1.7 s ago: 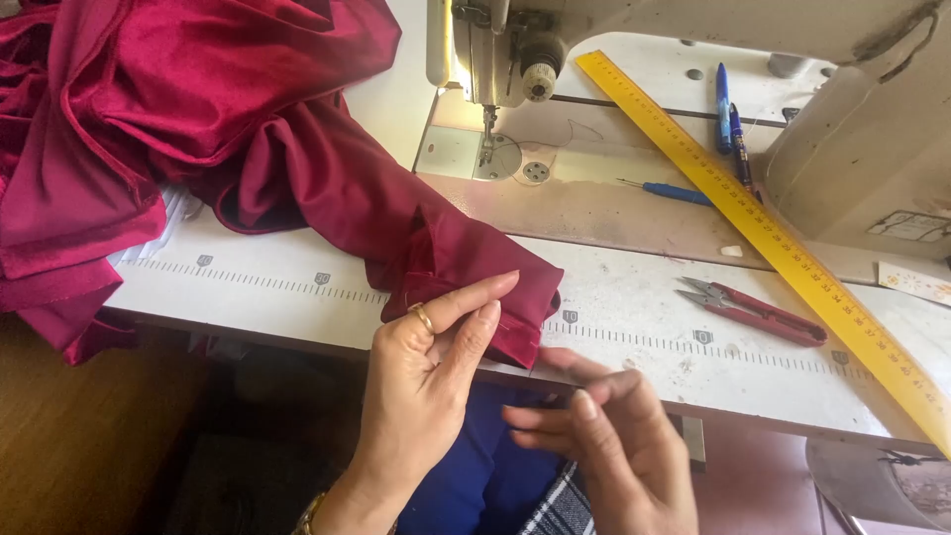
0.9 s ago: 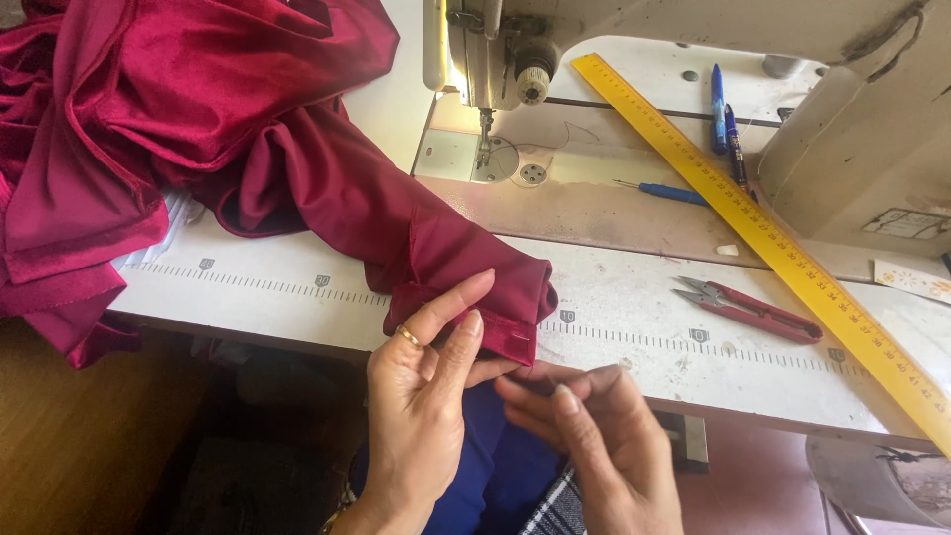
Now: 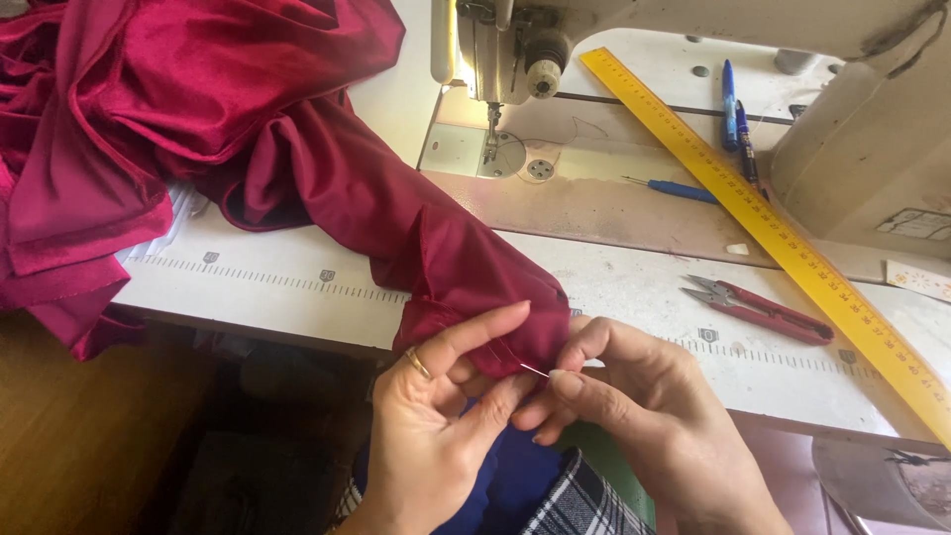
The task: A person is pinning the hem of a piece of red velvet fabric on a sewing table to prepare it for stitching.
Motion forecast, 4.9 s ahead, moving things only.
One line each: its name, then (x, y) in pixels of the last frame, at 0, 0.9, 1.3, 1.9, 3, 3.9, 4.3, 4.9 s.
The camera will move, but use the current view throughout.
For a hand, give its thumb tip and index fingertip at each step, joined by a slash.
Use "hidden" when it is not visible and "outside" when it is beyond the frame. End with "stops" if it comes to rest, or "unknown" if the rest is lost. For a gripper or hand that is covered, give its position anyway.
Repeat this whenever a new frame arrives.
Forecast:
thin metal needle: (536, 370) (554, 386) (553, 386) (550, 385) (552, 394) (553, 402) (553, 400) (548, 395)
left hand: (532, 377)/(524, 311) (515, 384)/(501, 308) (517, 385)/(503, 311) (526, 388)/(510, 304) (524, 397)/(514, 308) (525, 409)/(522, 318) (524, 400)/(524, 313) (519, 399)/(518, 314)
right hand: (553, 378)/(562, 387) (575, 401)/(584, 409) (572, 400)/(582, 413) (571, 397)/(583, 405) (573, 407)/(581, 412) (572, 407)/(584, 416) (573, 401)/(589, 405) (573, 399)/(581, 411)

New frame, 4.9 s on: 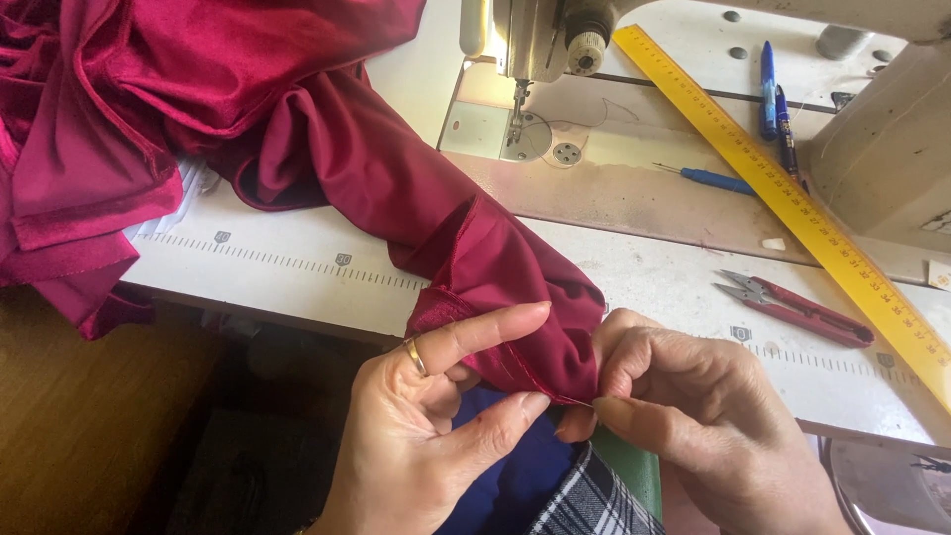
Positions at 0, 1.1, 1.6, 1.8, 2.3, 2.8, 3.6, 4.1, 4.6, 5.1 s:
thin metal needle: (576, 400) (564, 397) (565, 398) (560, 395) (563, 396) (557, 399) (565, 388) stops
left hand: (546, 404)/(547, 311) (544, 409)/(540, 318) (546, 407)/(537, 320) (541, 405)/(526, 318) (540, 406)/(522, 307) (541, 399)/(522, 304) (524, 377)/(511, 300) (535, 385)/(519, 302) (538, 384)/(516, 303) (535, 384)/(524, 298)
right hand: (603, 405)/(612, 418) (583, 404)/(600, 412) (585, 404)/(601, 413) (578, 405)/(593, 413) (578, 416)/(577, 416) (578, 416)/(584, 430) (582, 405)/(592, 417) stops

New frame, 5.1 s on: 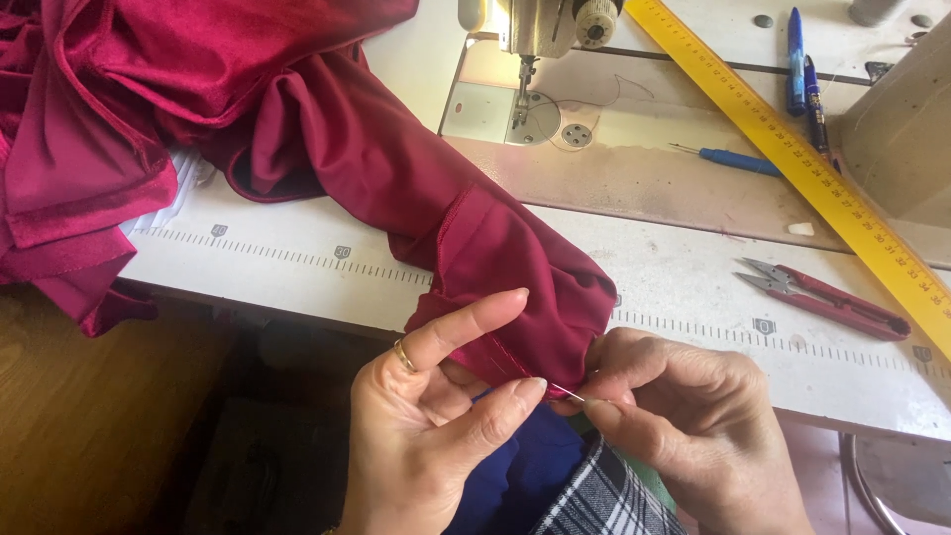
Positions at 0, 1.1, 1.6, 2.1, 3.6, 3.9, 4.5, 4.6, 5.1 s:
thin metal needle: (568, 391) (569, 402) (570, 402) (576, 409) (563, 410) (567, 412) (560, 408) (560, 408) (553, 401)
left hand: (539, 389)/(527, 296) (539, 394)/(534, 302) (545, 395)/(535, 304) (548, 413)/(543, 306) (547, 416)/(537, 318) (542, 416)/(529, 314) (542, 411)/(526, 311) (542, 414)/(529, 310) (542, 409)/(523, 315)
right hand: (595, 410)/(595, 419) (593, 414)/(598, 428) (591, 417)/(601, 430) (599, 419)/(598, 434) (583, 429)/(580, 445) (586, 432)/(581, 446) (576, 425)/(576, 445) (580, 425)/(575, 440) (570, 422)/(570, 432)

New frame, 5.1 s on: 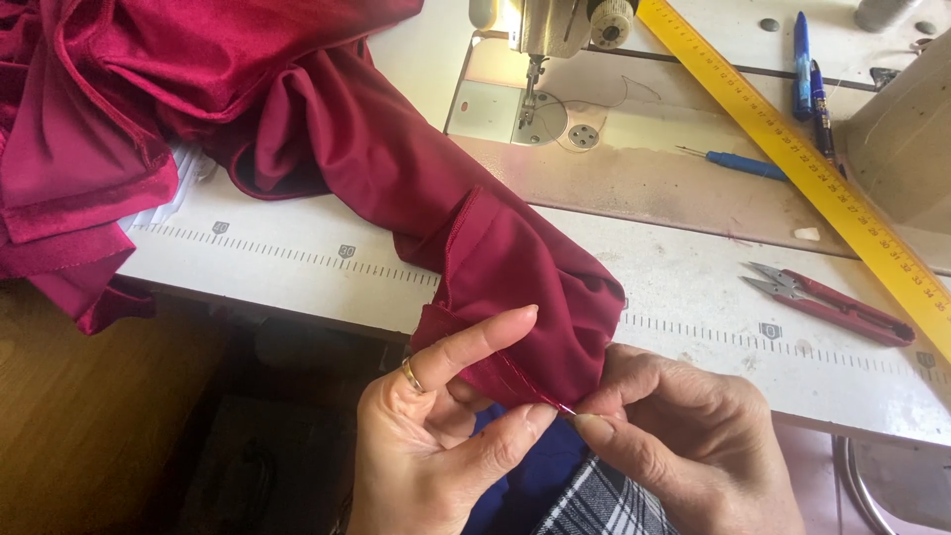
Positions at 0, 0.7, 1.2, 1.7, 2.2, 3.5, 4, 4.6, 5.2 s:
thin metal needle: (565, 407) (560, 400) (551, 393) (553, 395) (550, 389) (555, 407) (563, 416) stops
left hand: (554, 415)/(535, 319) (545, 411)/(530, 316) (527, 387)/(530, 331) (527, 386)/(522, 329) (529, 388)/(522, 332) (541, 418)/(538, 337) (542, 416)/(542, 340) (545, 422)/(549, 342) (553, 424)/(546, 345)
right hand: (582, 429)/(582, 438) (578, 424)/(577, 428) (570, 420)/(579, 429) (572, 422)/(568, 422) (568, 415)/(571, 415) (575, 426)/(582, 436) (585, 429)/(580, 444) (587, 434)/(584, 445) (578, 436)/(587, 450)

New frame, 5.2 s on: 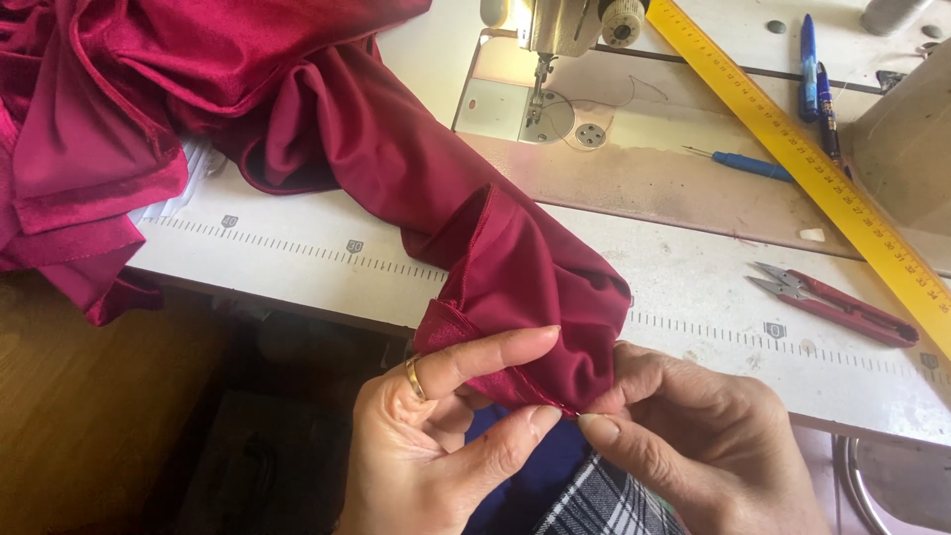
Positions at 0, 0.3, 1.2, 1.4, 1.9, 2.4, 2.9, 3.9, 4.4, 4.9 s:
thin metal needle: (566, 409) (563, 405) (554, 380) (549, 381) (569, 386) (583, 390) (584, 388) (582, 396) stops
left hand: (560, 416)/(555, 339) (560, 417)/(552, 339) (558, 401)/(533, 316) (557, 400)/(535, 314) (522, 368)/(510, 292) (539, 384)/(517, 292) (550, 386)/(519, 291) (557, 394)/(529, 297) (547, 388)/(516, 295) (554, 396)/(525, 296)
right hand: (585, 429)/(594, 443) (585, 428)/(581, 428) (578, 409)/(589, 421) (576, 403)/(599, 419) (594, 407)/(612, 421) (614, 406)/(618, 435) (616, 409)/(626, 433) stops

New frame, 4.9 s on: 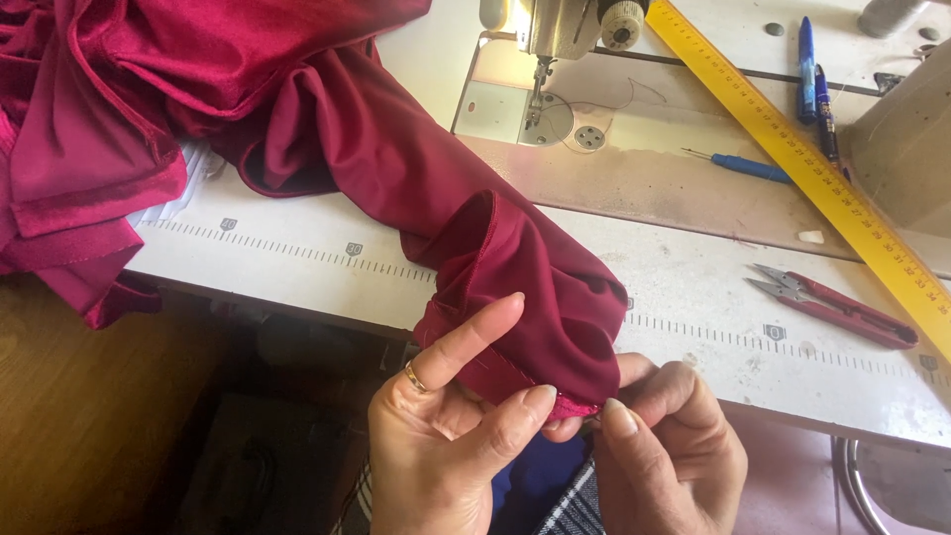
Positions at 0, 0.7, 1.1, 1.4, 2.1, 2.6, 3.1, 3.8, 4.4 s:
thin metal needle: (580, 400) (581, 401) (585, 403) (584, 403) (592, 409) (586, 410) (590, 411) (578, 405) (561, 392)
left hand: (552, 400)/(523, 300) (553, 398)/(528, 298) (557, 400)/(531, 299) (559, 402)/(533, 301) (555, 414)/(538, 306) (559, 414)/(539, 316) (555, 414)/(540, 310) (554, 409)/(530, 315) (563, 414)/(538, 328)
right hand: (609, 418)/(622, 437) (609, 415)/(625, 434) (616, 415)/(628, 439) (614, 418)/(629, 437) (619, 420)/(643, 445) (616, 425)/(641, 455) (618, 425)/(639, 455) (608, 418)/(624, 442) (590, 414)/(615, 427)

